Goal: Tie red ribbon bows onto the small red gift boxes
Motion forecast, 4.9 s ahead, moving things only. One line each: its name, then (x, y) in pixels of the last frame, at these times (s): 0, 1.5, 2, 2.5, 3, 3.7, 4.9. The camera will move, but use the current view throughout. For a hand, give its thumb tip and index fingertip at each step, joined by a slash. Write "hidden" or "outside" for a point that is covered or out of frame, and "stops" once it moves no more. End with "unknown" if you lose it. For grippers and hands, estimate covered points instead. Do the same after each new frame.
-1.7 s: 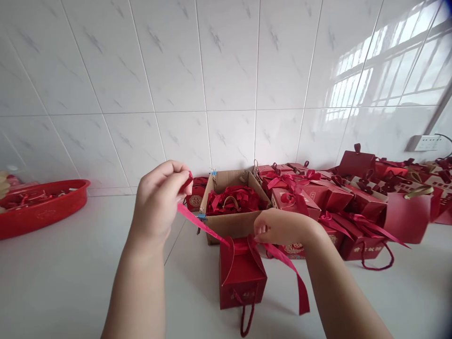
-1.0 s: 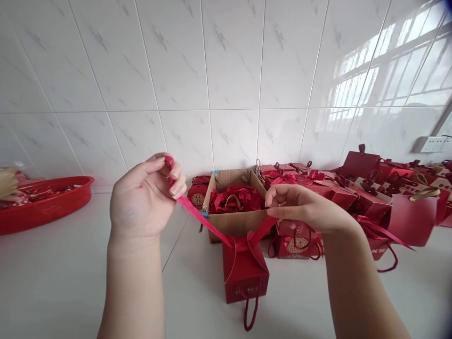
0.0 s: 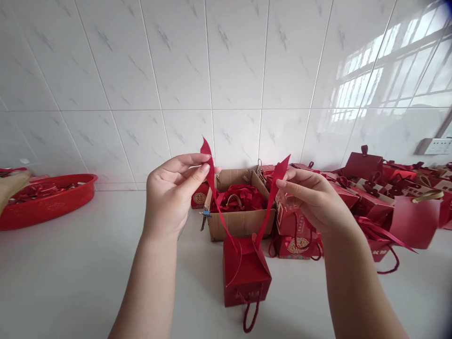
left hand: (212, 168)/(208, 160) (227, 170)/(219, 163) (223, 167)/(219, 163) (221, 168)/(216, 163) (224, 168)/(217, 168) (229, 170)/(213, 164) (229, 170)/(214, 164)
right hand: (279, 183)/(283, 187) (283, 176)/(286, 181) (287, 173)/(292, 176) (289, 170)/(293, 174) (286, 172)/(290, 176) stops

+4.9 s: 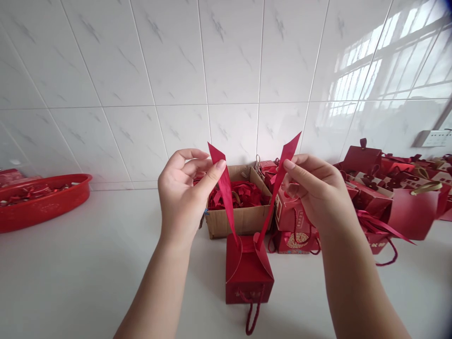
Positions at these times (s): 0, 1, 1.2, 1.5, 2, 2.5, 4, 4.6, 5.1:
red satin ribbon: (247, 243) (249, 204) (250, 186) (251, 186) (249, 188) (251, 191) (254, 189) (245, 207) (249, 205)
left hand: (224, 165)/(209, 160) (244, 174)/(241, 171) (251, 179)/(243, 173) (255, 179)/(242, 171) (253, 185)/(243, 185) (255, 186)/(247, 183) (259, 202)/(258, 192) (243, 208)/(245, 216) (253, 205)/(233, 219)
right hand: (286, 164)/(288, 170) (270, 173)/(266, 174) (262, 178)/(255, 176) (258, 183)/(250, 181) (254, 186)/(250, 188) (259, 180)/(252, 180) (261, 178)/(257, 184) (252, 215)/(252, 224) (256, 203)/(250, 208)

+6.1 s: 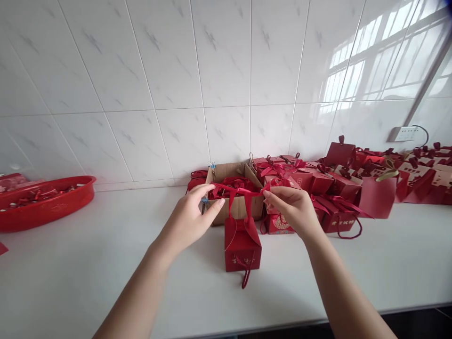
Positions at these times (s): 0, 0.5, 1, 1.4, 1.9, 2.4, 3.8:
small red gift box with cord handle: (242, 247) (243, 256) (242, 253) (242, 250) (242, 250) (240, 249) (247, 252)
red satin ribbon: (240, 193) (241, 212) (240, 224) (239, 233) (241, 232) (239, 233) (247, 236)
left hand: (222, 199)/(217, 185) (193, 213)/(190, 201) (173, 228)/(173, 217) (167, 253)/(170, 249) (198, 237)/(195, 240) (229, 224)/(213, 240) (228, 228)/(226, 223)
right hand: (265, 194)/(264, 197) (287, 207)/(285, 215) (296, 222)/(295, 228) (308, 242)/(310, 254) (281, 236)/(280, 239) (253, 233)/(267, 246) (284, 225)/(280, 235)

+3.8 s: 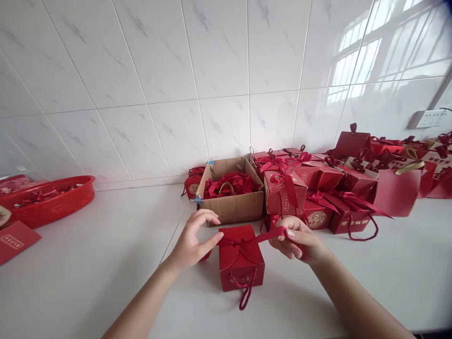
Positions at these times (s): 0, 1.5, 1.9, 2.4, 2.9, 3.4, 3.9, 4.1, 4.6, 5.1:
red satin ribbon: (240, 242) (240, 235) (243, 234) (246, 236) (246, 233) (242, 237) stops
left hand: (221, 232)/(219, 226) (239, 234)/(236, 224) (244, 241)/(241, 221) (238, 234)/(241, 226) (235, 229)/(237, 226) (222, 225)/(221, 225) (232, 233)/(223, 250) (227, 235)/(221, 244) (226, 242)/(221, 245) (221, 259)/(227, 272)
right hand: (283, 230)/(279, 241) (269, 219)/(264, 207) (250, 232)/(240, 225) (252, 229)/(251, 223) (252, 233)/(253, 245) (244, 238)/(241, 242) (245, 242)/(240, 247) (244, 241)/(239, 248) (244, 237)/(240, 245) (245, 237)/(239, 243)

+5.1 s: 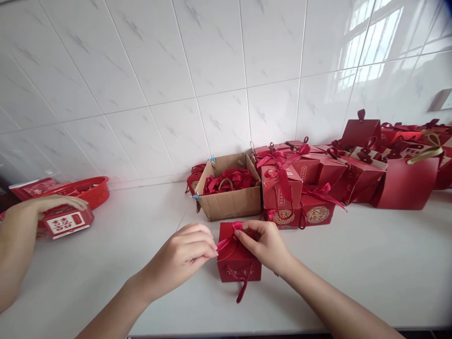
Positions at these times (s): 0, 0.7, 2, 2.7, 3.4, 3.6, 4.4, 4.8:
red satin ribbon: (234, 234) (228, 235) (232, 235) (239, 235) (236, 224) (238, 223) (234, 229) (232, 228)
left hand: (213, 252)/(218, 264) (218, 239)/(211, 245) (237, 245)/(227, 261) (231, 201)/(237, 236) (227, 227)/(234, 207) (232, 232)/(234, 230) (231, 231)/(235, 235) (231, 229)/(234, 231)
right hand: (237, 231)/(232, 238) (236, 233)/(232, 239) (237, 236)/(226, 239) (234, 248)/(236, 255) (237, 235)/(235, 245) (236, 235)/(237, 230) (240, 225)/(250, 228) (233, 238)/(233, 225)

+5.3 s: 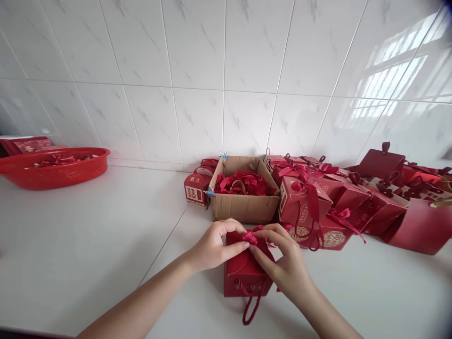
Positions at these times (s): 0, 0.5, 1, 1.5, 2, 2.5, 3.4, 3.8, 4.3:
small red gift box with cord handle: (248, 267) (248, 268) (248, 268) (246, 267) (241, 272) (240, 273) (243, 273) stops
left hand: (249, 243)/(249, 243) (249, 241)/(246, 243) (248, 243)/(246, 241) (248, 234)/(249, 239) (250, 237)/(250, 240) (250, 241)/(251, 243) stops
right hand: (253, 245)/(250, 239) (250, 246)/(249, 249) (262, 236)/(256, 237) (267, 236)/(262, 234) (248, 239)/(264, 251) (251, 226)/(267, 237) (251, 250)/(257, 249) (257, 244)/(255, 247) (249, 244)/(250, 245)

